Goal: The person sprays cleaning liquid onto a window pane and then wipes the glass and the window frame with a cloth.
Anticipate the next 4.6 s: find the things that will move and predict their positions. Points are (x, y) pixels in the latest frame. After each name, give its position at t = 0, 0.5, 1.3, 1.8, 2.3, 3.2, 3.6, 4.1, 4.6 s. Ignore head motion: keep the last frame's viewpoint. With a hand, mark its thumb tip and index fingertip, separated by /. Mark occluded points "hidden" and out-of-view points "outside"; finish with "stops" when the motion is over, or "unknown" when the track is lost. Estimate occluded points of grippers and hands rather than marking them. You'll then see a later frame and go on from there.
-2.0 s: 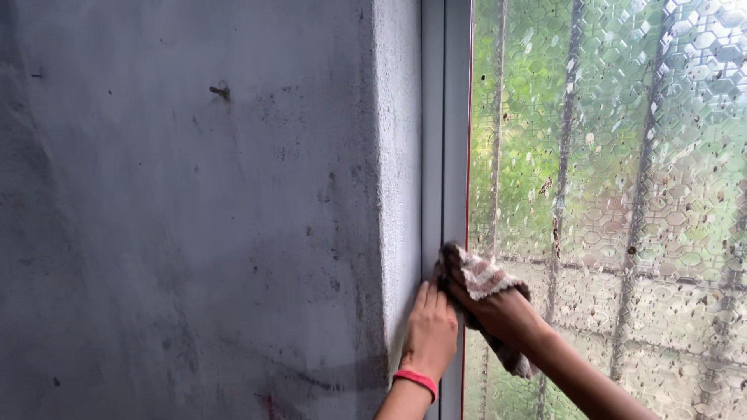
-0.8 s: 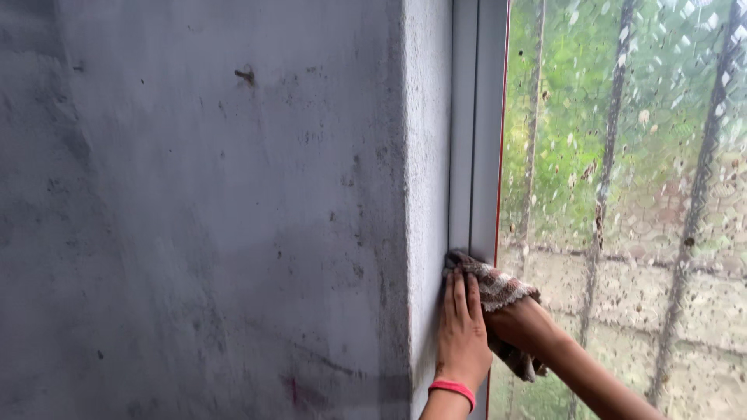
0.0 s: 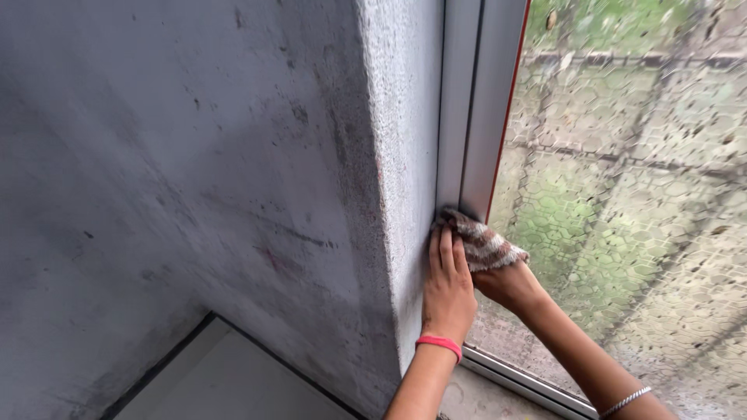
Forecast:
brown and white striped cloth: (479, 245) (473, 302) (465, 315) (461, 342) (471, 354) (680, 204) outside hidden hidden
left hand: (461, 271)/(452, 233) (450, 337)/(441, 295) (453, 341)/(443, 309) (451, 366)/(440, 338) (455, 386)/(446, 352) (512, 249)/(548, 202) (588, 10)/outside unknown
right hand: (465, 268)/(449, 239) (476, 317)/(461, 298) (474, 338)/(457, 320) (466, 365)/(447, 346) (485, 380)/(492, 383) (618, 223)/(607, 188) outside unknown

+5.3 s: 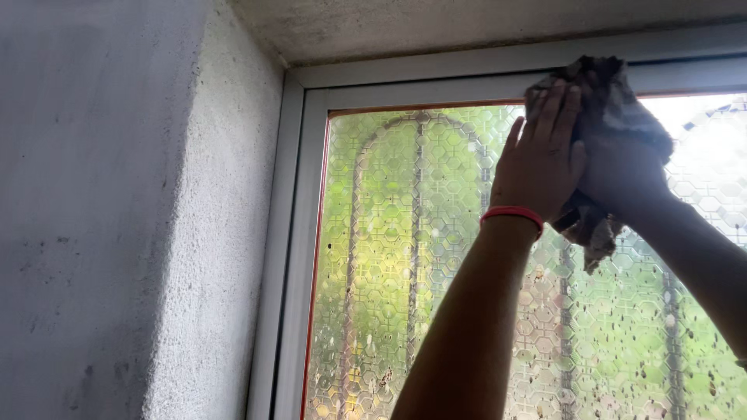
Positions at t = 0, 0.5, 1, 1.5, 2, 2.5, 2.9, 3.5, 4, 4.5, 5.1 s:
brown and white striped cloth: (601, 134) (455, 144) (512, 140) (705, 154) outside (644, 179) (446, 172) (547, 147) outside outside (468, 264)
left hand: (578, 143)/(571, 89) (426, 142)/(413, 98) (480, 139)/(468, 91) (667, 144)/(665, 89) outside (598, 180)/(593, 133) (411, 179)/(399, 142) (512, 148)/(490, 105) (731, 194)/(731, 143) (680, 241)/(680, 187) (428, 273)/(407, 218)
right hand: (569, 147)/(579, 91) (433, 146)/(425, 97) (480, 136)/(475, 91) (658, 146)/(672, 87) outside (596, 176)/(610, 125) (422, 170)/(415, 116) (514, 143)/(509, 92) (714, 193)/(717, 162) (677, 235)/(682, 203) (442, 256)/(432, 195)

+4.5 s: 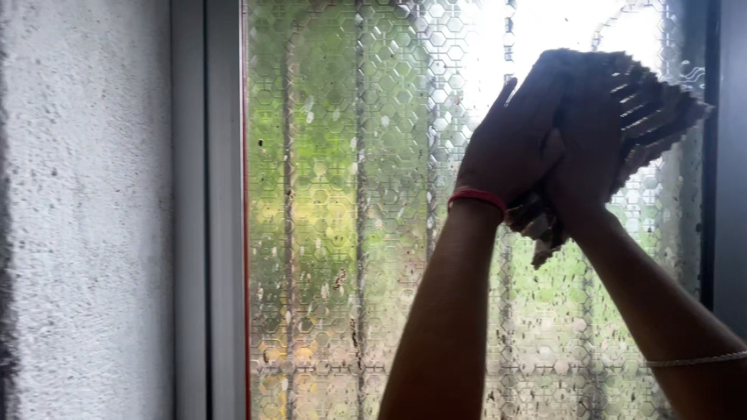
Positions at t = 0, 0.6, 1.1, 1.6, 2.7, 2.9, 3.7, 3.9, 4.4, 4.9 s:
brown and white striped cloth: (607, 131) (359, 152) (349, 233) (519, 182) (653, 383) (624, 367) (330, 351) (295, 367) (214, 329) (242, 349)
left hand: (553, 132)/(560, 79) (320, 163)/(296, 104) (318, 253)/(294, 205) (486, 200)/(461, 143) (605, 394)/(607, 334) (563, 379)/(563, 320) (289, 382)/(273, 321) (257, 400)/(240, 341) outside/(131, 419) outside
right hand: (553, 128)/(562, 97) (336, 147)/(321, 77) (322, 234)/(300, 174) (482, 179)/(476, 125) (600, 369)/(623, 321) (561, 350)/(584, 302) (291, 355)/(287, 292) (252, 376)/(247, 312) (179, 346)/(165, 287) (195, 364)/(187, 337)

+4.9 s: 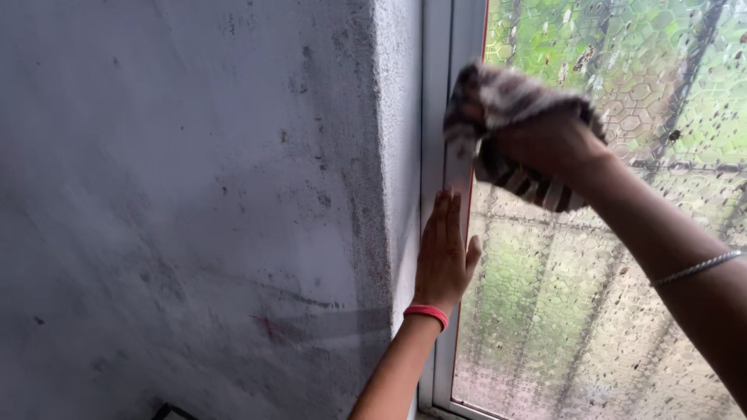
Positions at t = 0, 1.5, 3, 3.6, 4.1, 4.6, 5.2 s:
brown and white striped cloth: (519, 128) (490, 270) (456, 352) (463, 359) (457, 347) (463, 407) outside
left hand: (475, 236)/(457, 194) (461, 311)/(443, 285) (443, 408)/(431, 375) (439, 412)/(422, 382) outside/(422, 391) outside/(427, 418) outside/(457, 413)
right hand: (480, 138)/(468, 118) (462, 266)/(443, 249) (445, 356)/(426, 337) (452, 364)/(434, 345) (442, 354)/(426, 338) (454, 414)/(433, 396) outside

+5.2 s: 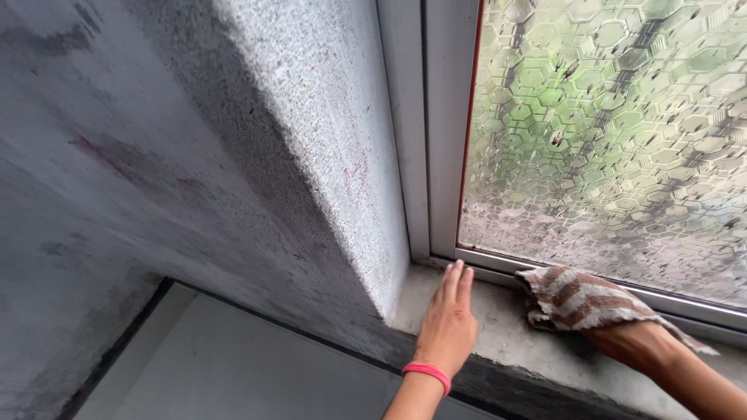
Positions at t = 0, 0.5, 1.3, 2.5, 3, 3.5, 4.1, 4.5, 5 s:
brown and white striped cloth: (584, 301) (580, 308) (686, 343) outside (694, 359) (735, 379) outside hidden outside
left hand: (464, 307)/(464, 265) (473, 289)/(492, 254) (522, 302)/(544, 265) (609, 318)/(631, 299) (600, 323)/(626, 302) (597, 324)/(621, 302) outside unknown
right hand: (548, 298)/(518, 273) (561, 311)/(541, 284) (674, 348)/(640, 313) outside (688, 353)/(683, 327) (723, 358)/(723, 340) outside unknown

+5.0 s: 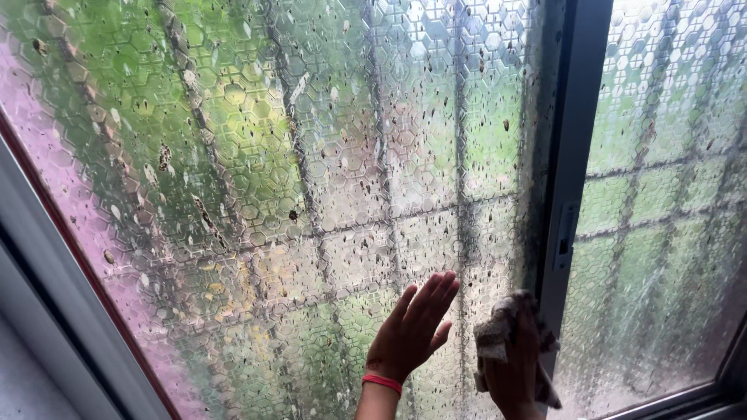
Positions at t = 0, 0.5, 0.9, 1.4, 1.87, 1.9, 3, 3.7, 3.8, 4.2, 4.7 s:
brown and white striped cloth: (509, 341) (510, 318) (540, 226) (539, 154) (549, 151) (553, 150) (551, 287) (556, 270) (553, 268) (545, 283) (548, 245)
left hand: (453, 323)/(455, 281) (454, 329)/(458, 287) (459, 321)/(463, 279) (461, 170)/(453, 111) (442, 123)/(440, 53) (447, 115)/(446, 50) (489, 318)/(506, 272) (500, 342)/(507, 266) (500, 344)/(507, 266) (505, 343)/(510, 267) (508, 349)/(513, 271)
right hand: (487, 330)/(504, 308) (481, 297)/(504, 267) (497, 229)/(523, 198) (498, 149)/(528, 108) (519, 142)/(553, 100) (525, 133)/(557, 91) (533, 280)/(551, 260) (555, 272)/(557, 243) (553, 260)/(555, 233) (533, 274)/(541, 257) (530, 247)/(549, 229)

